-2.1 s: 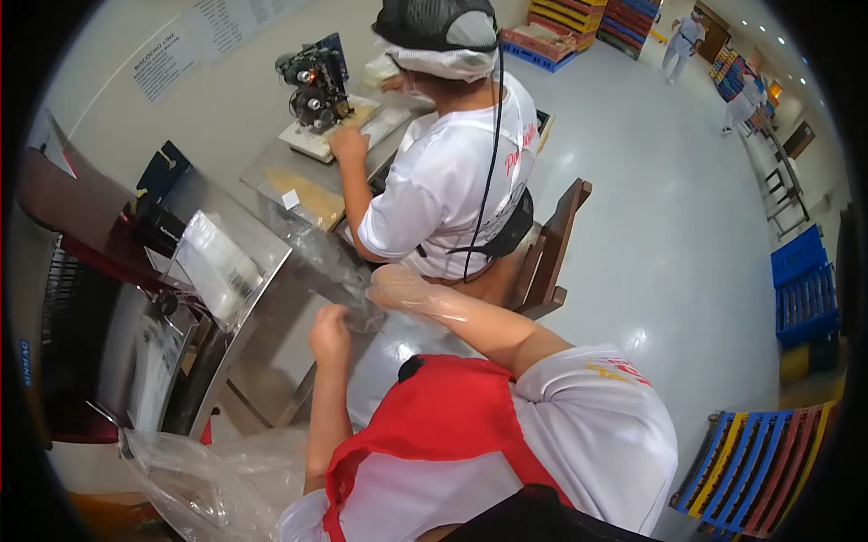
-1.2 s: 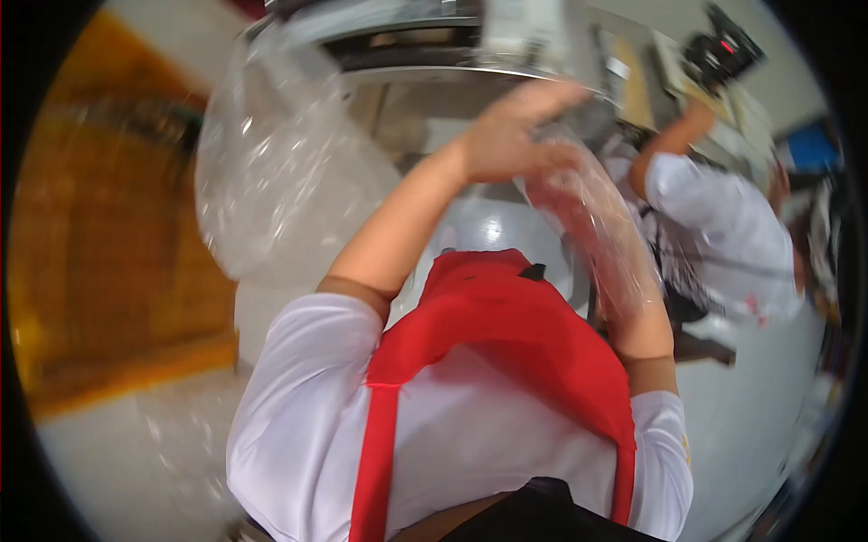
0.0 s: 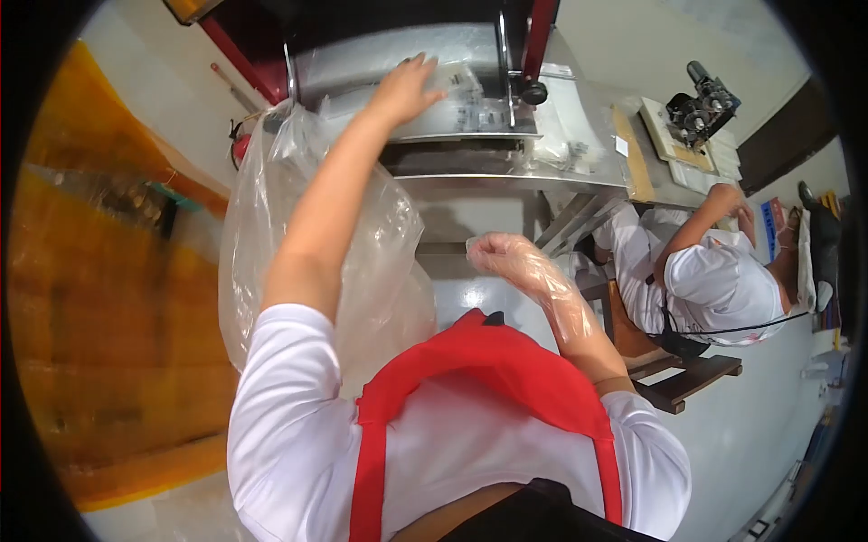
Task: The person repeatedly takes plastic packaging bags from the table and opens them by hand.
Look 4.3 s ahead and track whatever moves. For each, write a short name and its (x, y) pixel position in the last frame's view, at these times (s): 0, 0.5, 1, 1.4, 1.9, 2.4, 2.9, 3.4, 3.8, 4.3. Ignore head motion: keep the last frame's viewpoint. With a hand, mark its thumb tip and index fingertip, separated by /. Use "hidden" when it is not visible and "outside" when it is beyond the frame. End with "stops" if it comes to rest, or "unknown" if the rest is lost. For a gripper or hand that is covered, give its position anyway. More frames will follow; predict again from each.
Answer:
clear packaging bag: (414, 102) (438, 79) (651, 247) (695, 287) (721, 268) (698, 253) (657, 211) (628, 232) (628, 243) (548, 314)
left hand: (437, 78)/(433, 63) (435, 71)/(428, 69) (638, 236)/(637, 235) (689, 290)/(686, 287) (716, 281)/(715, 275) (678, 255)/(679, 256) (655, 212)/(652, 206) (601, 229)/(616, 227) (630, 308)/(641, 292) (542, 332)/(556, 293)
right hand: (474, 258)/(471, 257) (540, 245)/(537, 228) (666, 231)/(649, 213) (716, 293)/(699, 268) (715, 291)/(710, 286) (714, 282)/(694, 272) (679, 216)/(661, 213) (638, 240)/(638, 248) (609, 260)/(607, 247) (529, 348)/(501, 319)

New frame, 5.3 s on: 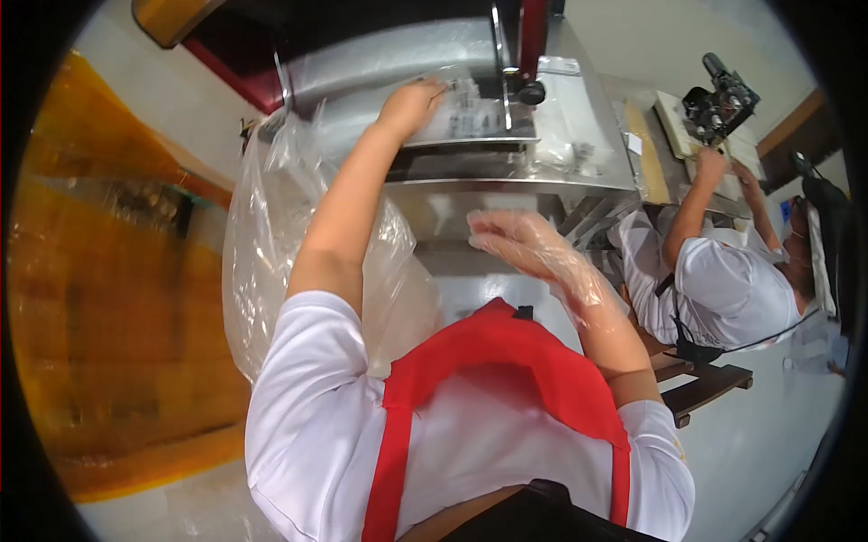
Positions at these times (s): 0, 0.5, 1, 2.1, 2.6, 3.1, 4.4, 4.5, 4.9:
clear packaging bag: (427, 98) (423, 88) (563, 174) (658, 248) (624, 259) (429, 344) hidden hidden hidden
clear packaging bag: hidden hidden hidden hidden hidden hidden (435, 87) (439, 81) outside
left hand: (440, 93)/(439, 82) (421, 80)/(411, 83) (586, 194)/(565, 182) (612, 300)/(634, 276) (666, 411)/(692, 395) (368, 356)/(385, 330) (432, 89)/(428, 81) (423, 83)/(421, 79) (428, 5)/outside
right hand: (481, 243)/(480, 224) (511, 204)/(502, 199) (628, 188)/(595, 152) (659, 306)/(660, 297) (593, 282)/(594, 269) (504, 328)/(489, 319) (466, 238)/(465, 242) (476, 236)/(477, 242) (550, 193)/(557, 158)

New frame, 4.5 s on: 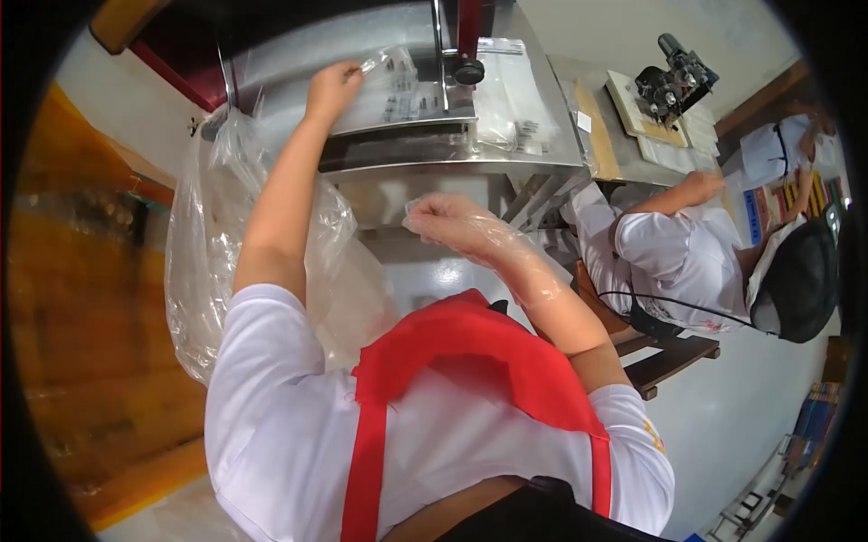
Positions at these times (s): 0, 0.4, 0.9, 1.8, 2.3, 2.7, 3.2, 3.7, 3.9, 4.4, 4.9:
large clear plastic sack: (231, 251) (231, 251) (231, 251) (231, 251) (231, 251) (231, 251) (231, 251) (231, 251) (231, 251) (231, 251) (249, 304)
clear packaging bag: (377, 68) outside (617, 258) (603, 216) (583, 213) (561, 191) (568, 203) (576, 239) (541, 239) (505, 280) (234, 307)
left hand: (361, 71)/(359, 66) outside (628, 245)/(629, 243) (591, 208)/(593, 196) (568, 210)/(572, 207) (527, 182)/(526, 176) (518, 226)/(536, 212) (551, 276)/(580, 244) (583, 327)/(619, 306) (482, 249)/(494, 239) (227, 300)/(204, 295)
right hand: (412, 221)/(414, 227) (480, 175)/(490, 138) (644, 242)/(633, 202) (612, 236)/(608, 219) (613, 219)/(580, 215) (577, 212)/(580, 220) (565, 235)/(571, 232) (533, 254)/(529, 246) (506, 243)/(502, 232) (443, 275)/(439, 269) (334, 225)/(343, 197)

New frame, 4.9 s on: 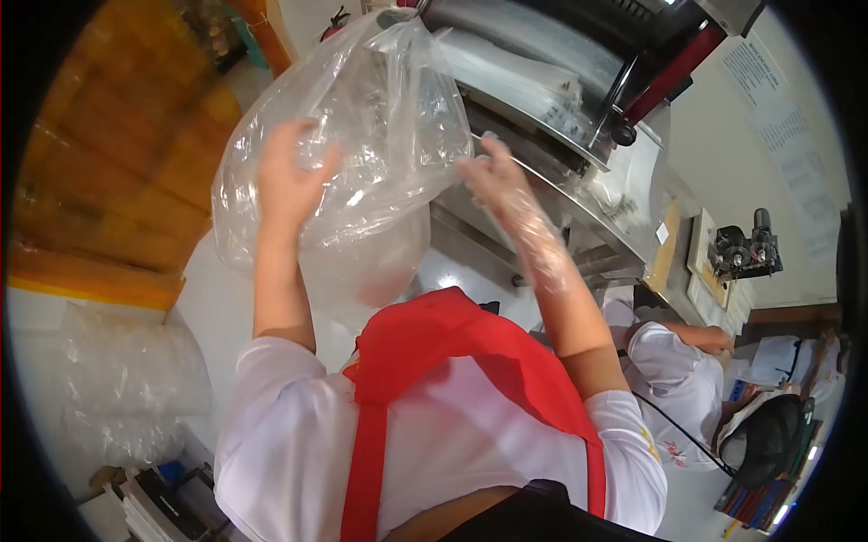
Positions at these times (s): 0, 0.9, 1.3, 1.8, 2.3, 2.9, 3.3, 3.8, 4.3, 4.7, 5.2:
large clear plastic sack: (353, 163) (417, 152) (418, 142) (402, 149) stops
clear packaging bag: (332, 156) (354, 162) hidden hidden hidden hidden hidden hidden hidden hidden hidden
clear packaging bag: hidden hidden hidden (552, 101) (585, 45) (694, 224) (677, 279) (671, 311) (656, 359) (662, 371) (627, 344)
left hand: (336, 143)/(311, 125) (359, 147)/(343, 133) (515, 64)/(518, 63) (560, 95)/(574, 86) (561, 35)/(565, 34) (699, 168)/(697, 200) (695, 230)/(682, 254) (692, 280)/(683, 304) (671, 304)/(677, 340) (675, 332)/(669, 363) (624, 330)/(627, 329)
right hand: (464, 162)/(477, 149) (469, 171)/(462, 167) (476, 172)/(467, 155) (493, 202)/(491, 190) (502, 209)/(501, 189) (715, 251)/(710, 238) (674, 287)/(674, 279) (678, 307)/(680, 308) (694, 352)/(672, 364) (700, 369)/(674, 367) (644, 345)/(642, 347)

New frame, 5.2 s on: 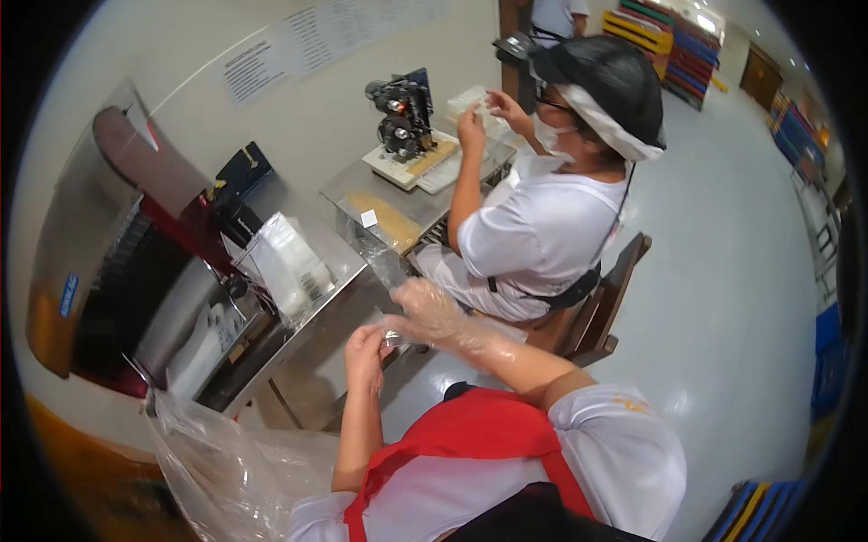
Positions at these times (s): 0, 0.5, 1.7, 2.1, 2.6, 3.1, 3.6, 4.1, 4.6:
large clear plastic sack: (237, 467) (237, 467) (237, 467) (237, 467) (219, 487) (214, 461) (211, 450) stops
clear packaging bag: (400, 329) (379, 323) (328, 370) (279, 439) (251, 479) hidden hidden hidden hidden
clear packaging bag: hidden hidden hidden hidden hidden hidden (210, 324) (148, 309) (286, 322)
left hand: (384, 332)/(387, 326) (374, 366)/(375, 358) (309, 364)/(295, 332) (252, 448)/(253, 435) (257, 485)/(234, 469) (183, 430)/(179, 430) (203, 327)/(201, 321) (156, 320)/(155, 320) (290, 323)/(284, 325)
right hand: (384, 327)/(401, 316) (395, 349)/(400, 345) (320, 375)/(321, 379) (307, 423)/(307, 424) (232, 436)/(239, 431) (233, 426)/(242, 428) (270, 395)/(277, 397) (263, 385)/(270, 373) (278, 313)/(283, 294)

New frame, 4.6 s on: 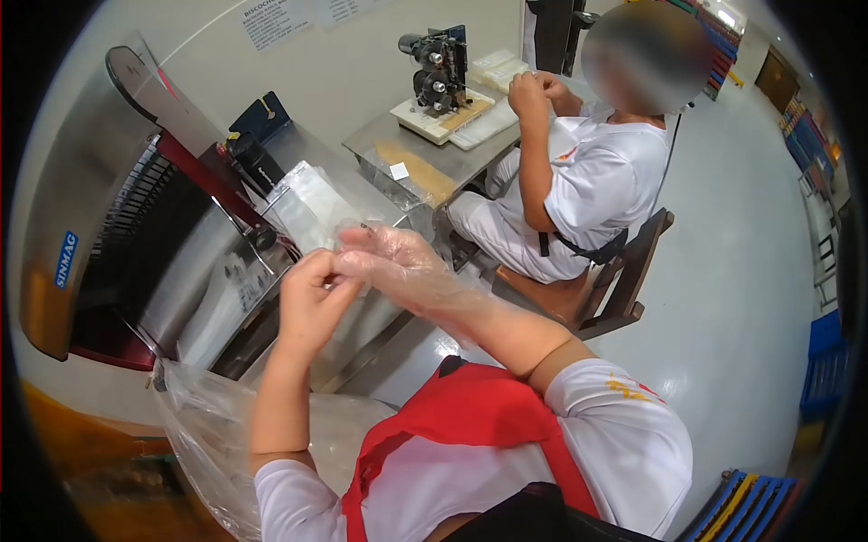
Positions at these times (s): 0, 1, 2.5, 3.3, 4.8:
large clear plastic sack: (244, 440) (244, 440) (244, 440) (214, 486) (261, 424)
clear packaging bag: (350, 271) (388, 270) (408, 314) (195, 511) hidden
left hand: (351, 273)/(343, 276) (384, 262)/(382, 257) (419, 324)/(410, 300) (201, 538)/(188, 519) (214, 285)/(211, 284)
right hand: (353, 258)/(345, 238) (399, 250)/(395, 265) (394, 331)/(384, 329) (252, 442)/(238, 432) (370, 346)/(362, 342)

